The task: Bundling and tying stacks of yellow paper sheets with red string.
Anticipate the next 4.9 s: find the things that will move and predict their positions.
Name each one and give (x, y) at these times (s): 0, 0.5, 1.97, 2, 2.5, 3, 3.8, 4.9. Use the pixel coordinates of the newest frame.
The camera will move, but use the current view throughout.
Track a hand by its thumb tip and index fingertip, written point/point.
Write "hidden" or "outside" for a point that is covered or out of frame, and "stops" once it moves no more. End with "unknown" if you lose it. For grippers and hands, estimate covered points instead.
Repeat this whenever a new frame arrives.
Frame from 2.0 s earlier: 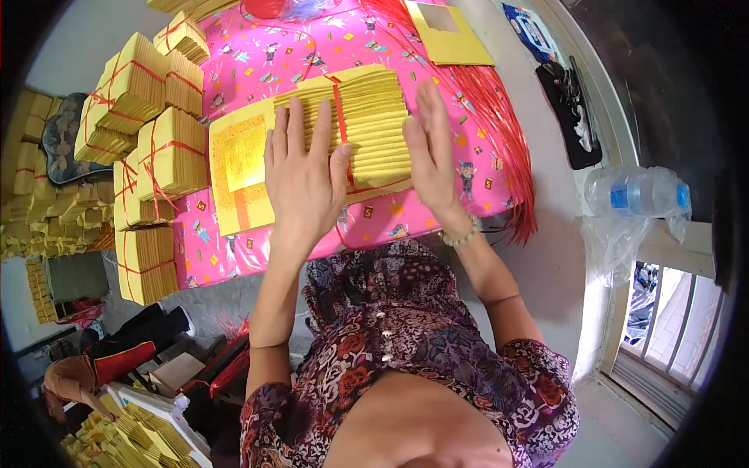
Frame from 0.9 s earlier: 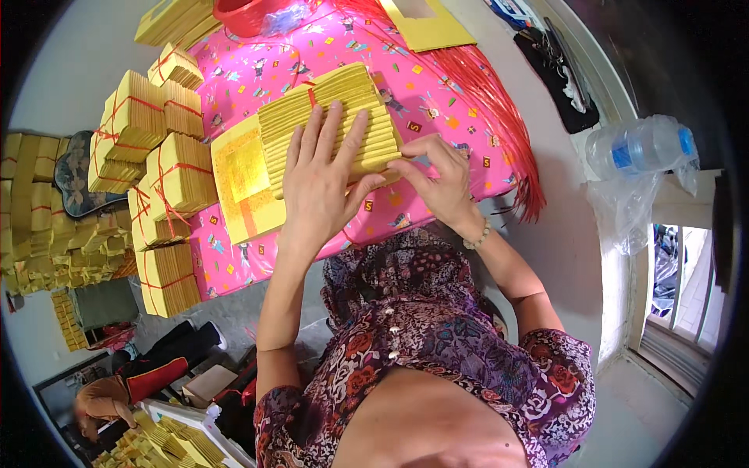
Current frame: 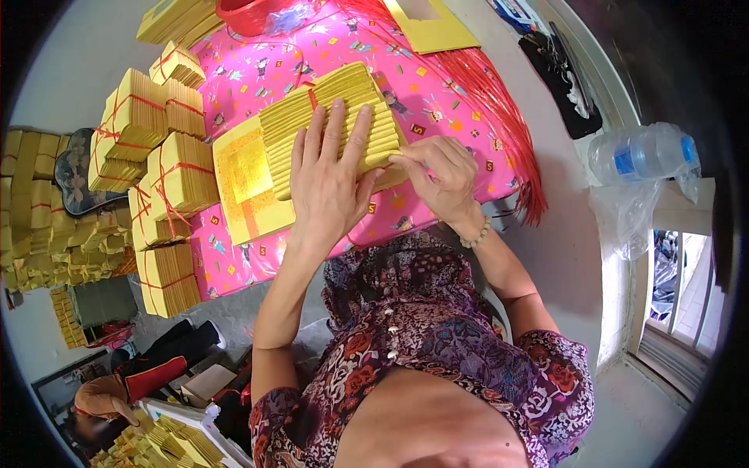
yellow paper bundle tied with red string: (328, 130) (331, 128) (342, 135) (342, 135) (345, 138) (342, 135) (339, 138) (340, 142)
left hand: (370, 168)/(369, 108) (376, 170)/(385, 146) (298, 168)/(274, 137) (297, 168)/(274, 136) (311, 168)/(275, 136) (304, 168)/(279, 149) (306, 169)/(279, 151) (297, 184)/(284, 162)
right hand: (400, 158)/(409, 154) (402, 160)/(412, 152) (396, 74)/(375, 69) (396, 76)/(374, 71) (403, 82)/(377, 77) (426, 139)/(414, 119) (430, 147)/(409, 130) (398, 171)/(412, 127)

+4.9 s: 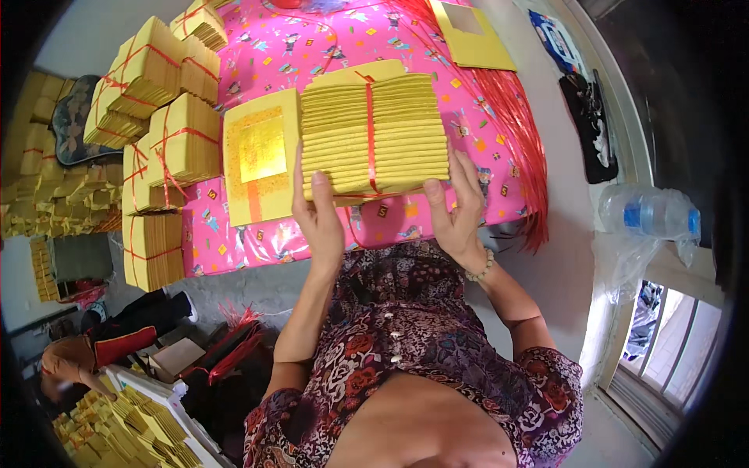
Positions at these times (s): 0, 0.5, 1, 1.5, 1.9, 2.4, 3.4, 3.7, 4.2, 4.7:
yellow paper bundle tied with red string: (373, 138) (373, 134) (372, 138) (375, 134) (374, 132) (375, 120) (365, 109) (366, 126) stops
left hand: (319, 172)/(306, 145) (319, 187)/(300, 162) (315, 187)/(299, 160) (314, 181)/(301, 153) (283, 142)/(317, 126) (299, 142)/(295, 116) (336, 163)/(287, 117) (348, 183)/(303, 146) (324, 142)/(286, 118) (324, 143)/(298, 124)
right hand: (428, 180)/(449, 138) (430, 182)/(449, 144) (420, 185)/(444, 140) (438, 179)/(453, 135) (437, 131)/(427, 107) (414, 172)/(438, 101) (413, 167)/(434, 101) (413, 181)/(431, 130) (415, 128)/(433, 93) (415, 131)/(430, 95)

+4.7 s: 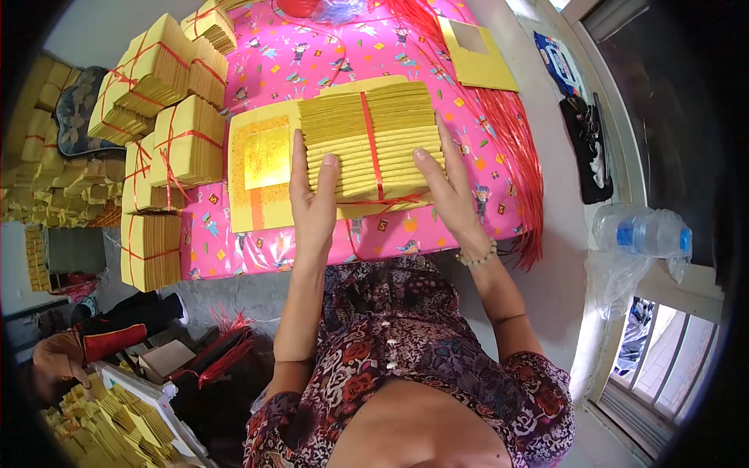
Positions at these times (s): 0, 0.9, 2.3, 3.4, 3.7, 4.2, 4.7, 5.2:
yellow paper bundle tied with red string: (372, 146) (372, 147) (368, 144) (371, 143) (370, 146) (372, 147) (372, 146) (354, 128)
left hand: (330, 157)/(304, 135) (323, 177)/(307, 169) (317, 165)/(303, 142) (288, 132)/(298, 111) (293, 134)/(313, 120) (323, 116)/(297, 96) (285, 136)/(288, 111) (279, 150)/(297, 133)
right hand: (420, 150)/(435, 115) (436, 140)/(437, 142) (414, 178)/(440, 130) (451, 115)/(430, 94) (434, 119)/(424, 94) (404, 72)/(383, 71) (441, 98)/(416, 88) (438, 130)/(428, 97)

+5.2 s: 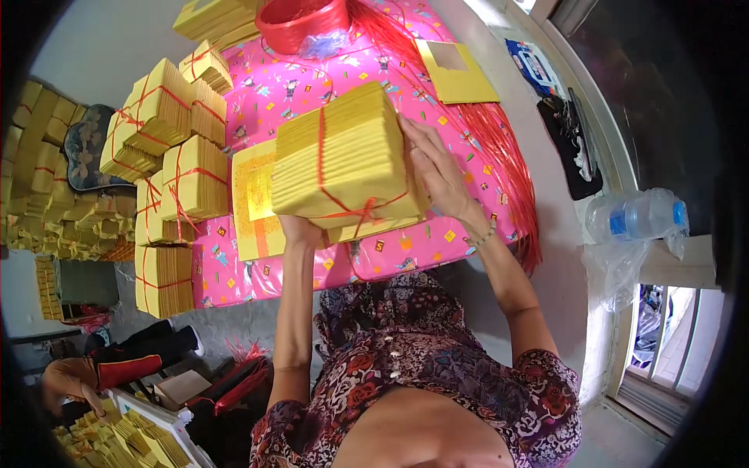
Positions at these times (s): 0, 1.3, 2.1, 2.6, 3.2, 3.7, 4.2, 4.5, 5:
yellow paper bundle tied with red string: (343, 158) (355, 175) (368, 158) (363, 151) (354, 150) (360, 148) (356, 153) (357, 147) (290, 115)
left hand: (277, 183)/(294, 167) (323, 198)/(371, 194) (364, 218)/(385, 224) (399, 204)/(302, 163) (381, 198)/(362, 171) (387, 196)/(373, 180) (381, 210)/(285, 172) (381, 207)/(290, 157) (254, 135)/(283, 124)
right hand: (417, 151)/(406, 121) (391, 142)/(398, 103) (412, 102)/(405, 103) (420, 105)/(406, 108) (410, 109)/(398, 102) (419, 114)/(402, 105) (431, 122)/(416, 107) (421, 142)/(413, 120) (360, 80)/(364, 47)

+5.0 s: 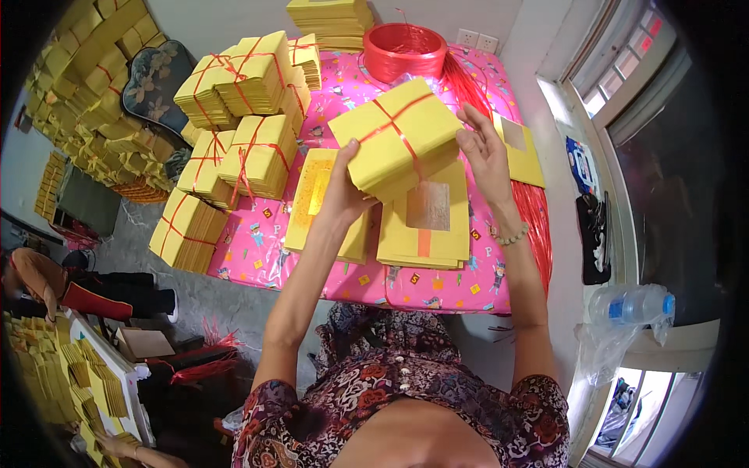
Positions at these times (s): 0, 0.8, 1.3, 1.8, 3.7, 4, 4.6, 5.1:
yellow paper bundle tied with red string: (398, 138) (271, 88) (185, 145) (190, 140) (205, 143) stops
left hand: (355, 140)/(371, 142) (209, 118)/(259, 109) (156, 157)/(181, 173) (162, 144)/(184, 154) (383, 261)/(385, 229) (390, 261)/(384, 228) (386, 258)/(387, 230) (386, 258)/(387, 246)
right hand: (458, 133)/(465, 107) (468, 249)/(470, 233) (469, 248)/(467, 232) (470, 248)/(469, 233) (452, 236)/(461, 221) (454, 234)/(461, 220) (451, 238)/(457, 226) (439, 266)/(442, 245)

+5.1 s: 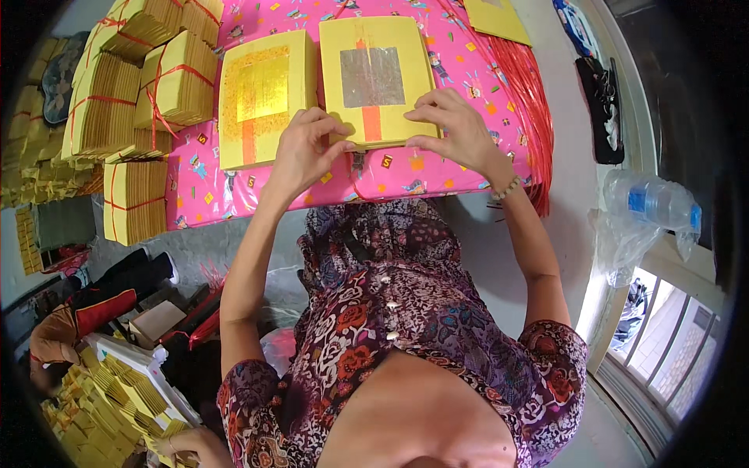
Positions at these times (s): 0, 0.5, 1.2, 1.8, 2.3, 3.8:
left hand: (346, 146)/(343, 131) (347, 138)/(343, 129) (350, 144)/(343, 128) (348, 142)/(342, 128) (346, 141)/(342, 129) (376, 138)/(376, 109)
right hand: (416, 143)/(415, 116) (415, 138)/(416, 116) (413, 131)/(420, 127) (411, 126)/(418, 127) (412, 141)/(418, 127) (409, 129)/(418, 121)

